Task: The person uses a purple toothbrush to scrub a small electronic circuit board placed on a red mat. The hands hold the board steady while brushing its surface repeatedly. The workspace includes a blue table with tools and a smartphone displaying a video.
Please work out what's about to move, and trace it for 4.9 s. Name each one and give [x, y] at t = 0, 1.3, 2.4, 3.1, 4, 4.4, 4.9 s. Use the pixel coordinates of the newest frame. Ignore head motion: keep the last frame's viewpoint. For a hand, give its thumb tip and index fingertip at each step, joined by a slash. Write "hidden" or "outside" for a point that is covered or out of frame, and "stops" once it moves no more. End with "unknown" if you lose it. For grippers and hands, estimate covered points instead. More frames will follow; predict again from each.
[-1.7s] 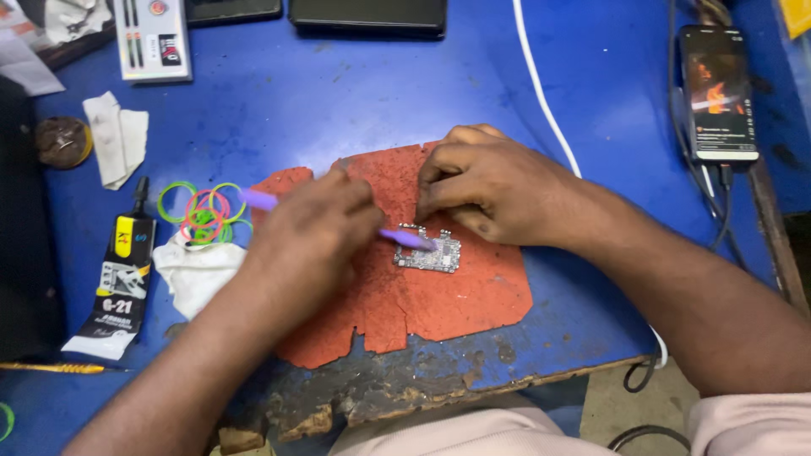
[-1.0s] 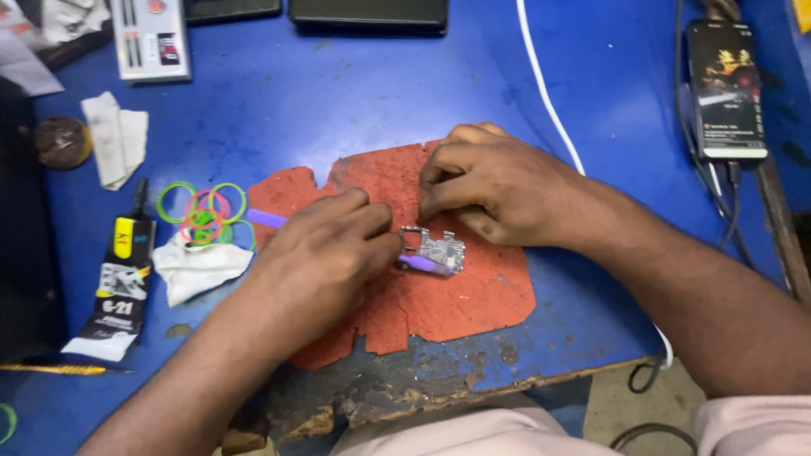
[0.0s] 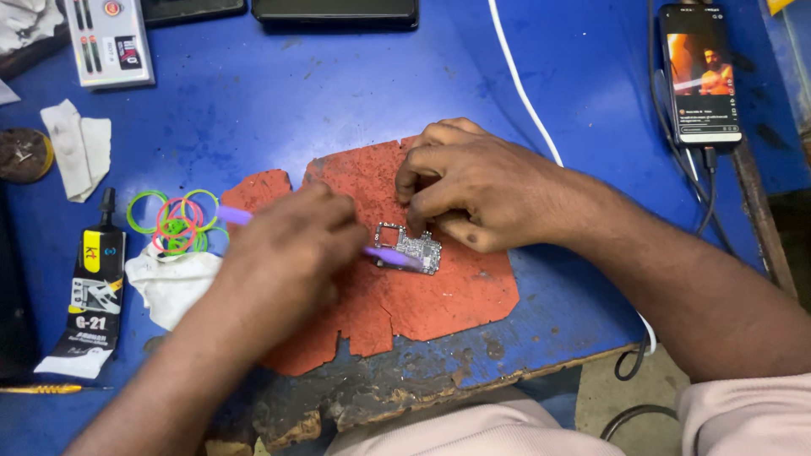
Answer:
purple toothbrush: [373, 251] [366, 242] [368, 233] [382, 241] [398, 253] [386, 249] [387, 245]
left hand: [331, 270]/[351, 247] [335, 243]/[353, 232] [328, 251]/[347, 229] [346, 254]/[358, 241] [368, 267]/[368, 260] [358, 259]/[362, 254] [361, 260]/[365, 250]

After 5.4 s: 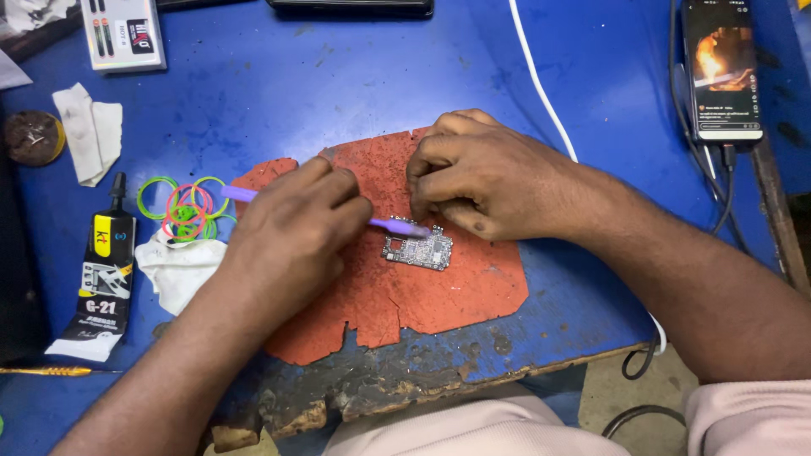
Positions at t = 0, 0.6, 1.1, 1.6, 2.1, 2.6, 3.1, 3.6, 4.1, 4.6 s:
purple toothbrush: [376, 222] [379, 226] [412, 248] [376, 222] [403, 241] [380, 225] [408, 247] [373, 220] [398, 235] [401, 233]
left hand: [339, 236]/[350, 223] [344, 243]/[357, 225] [380, 260]/[394, 243] [341, 239]/[352, 222] [371, 251]/[376, 246] [348, 235]/[361, 220] [374, 259]/[383, 252] [341, 234]/[354, 214] [367, 250]/[371, 243] [375, 250]/[372, 243]

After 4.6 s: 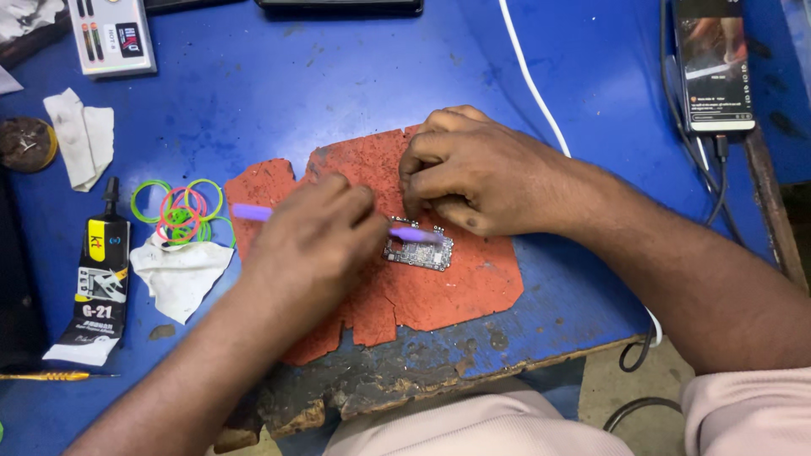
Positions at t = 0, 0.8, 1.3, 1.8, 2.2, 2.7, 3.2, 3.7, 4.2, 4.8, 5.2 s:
purple toothbrush: [394, 232] [382, 227] [406, 242] [370, 219] [393, 232] [381, 227] [407, 245] [387, 229] [397, 241] [201, 137] [321, 141]
small circuit board: [419, 247] [421, 247] [421, 249] [420, 248] [422, 247] [421, 247] [422, 250] [424, 249] [419, 250] [400, 248] [407, 220]
left hand: [368, 249]/[366, 242] [349, 235]/[359, 225] [373, 261]/[377, 249] [335, 234]/[344, 224] [363, 245]/[365, 240] [351, 236]/[362, 223] [376, 262]/[387, 247] [362, 240]/[368, 225] [369, 260]/[376, 248] [198, 142]/[185, 135] [298, 160]/[301, 140]
right hand: [438, 215]/[418, 215] [438, 215]/[418, 215] [441, 216]/[417, 212] [436, 216]/[417, 216] [440, 216]/[419, 214] [439, 216]/[417, 216] [439, 216]/[418, 212] [439, 216]/[422, 216] [435, 215]/[414, 213] [411, 276]/[368, 233] [424, 219]/[405, 180]

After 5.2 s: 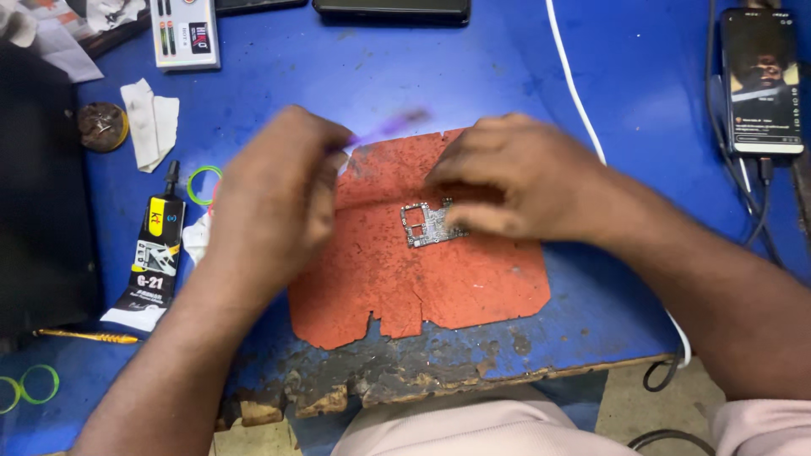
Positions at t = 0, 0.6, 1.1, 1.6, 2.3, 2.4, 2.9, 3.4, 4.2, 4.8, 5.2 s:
purple toothbrush: [359, 141] [387, 203] [400, 213] [419, 226] [393, 208] [406, 212] [400, 216] [418, 227] [376, 191] [379, 190] [408, 214]
left hand: [335, 158]/[341, 139] [344, 208]/[359, 201] [362, 226]/[385, 202] [382, 236]/[401, 220] [358, 229]/[371, 210] [371, 233]/[385, 211] [364, 222]/[378, 207] [383, 229]/[390, 226] [349, 201]/[360, 186] [353, 193]/[362, 182] [377, 219]/[381, 212]
right hand: [451, 223]/[435, 184] [469, 201]/[445, 195] [473, 198]/[444, 198] [470, 201]/[443, 197] [472, 199]/[447, 195] [469, 200]/[449, 197] [473, 199]/[443, 197] stops

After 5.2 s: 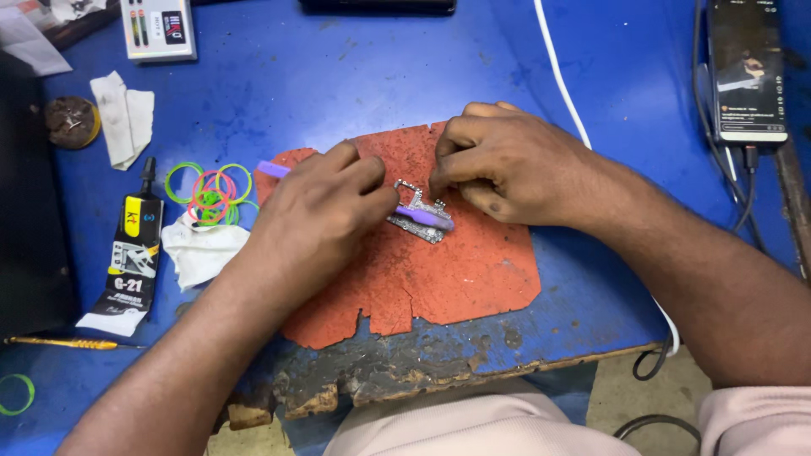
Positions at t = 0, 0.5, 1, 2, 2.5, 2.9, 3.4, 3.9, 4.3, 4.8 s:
purple toothbrush: [402, 210] [369, 190] [396, 208] [386, 203] [395, 207] [396, 214] [382, 202] [378, 206] [361, 192] [387, 215]
left hand: [370, 215]/[374, 208] [345, 196]/[351, 186] [363, 209]/[374, 202] [359, 204]/[371, 195] [362, 209]/[376, 202] [361, 208]/[377, 204] [353, 199]/[365, 191] [348, 203]/[365, 192] [327, 195]/[346, 185] [355, 213]/[367, 207]

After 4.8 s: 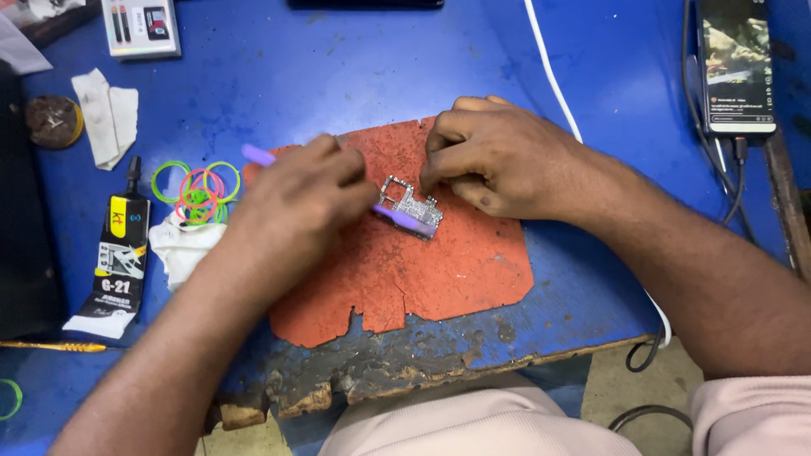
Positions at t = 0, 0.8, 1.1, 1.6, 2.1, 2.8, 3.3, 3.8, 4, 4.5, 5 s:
purple toothbrush: [380, 209] [369, 195] [366, 194] [380, 202] [379, 188] [403, 210] [374, 188] [398, 204] [369, 185] [407, 210] [337, 171]
left hand: [347, 207]/[359, 200] [340, 194]/[355, 183] [338, 191]/[348, 185] [350, 200]/[362, 191] [349, 186]/[364, 180] [367, 215]/[390, 198] [345, 194]/[356, 184] [361, 210]/[378, 198] [337, 187]/[347, 180] [376, 215]/[386, 203] [332, 177]/[332, 176]
right hand: [449, 190]/[420, 191] [453, 187]/[430, 187] [455, 188]/[429, 186] [457, 188]/[428, 189] [455, 185]/[429, 186] [458, 187]/[430, 192] [455, 188]/[429, 190] [457, 187]/[428, 190] [457, 186]/[429, 190] [459, 189]/[433, 191] [444, 171]/[414, 158]

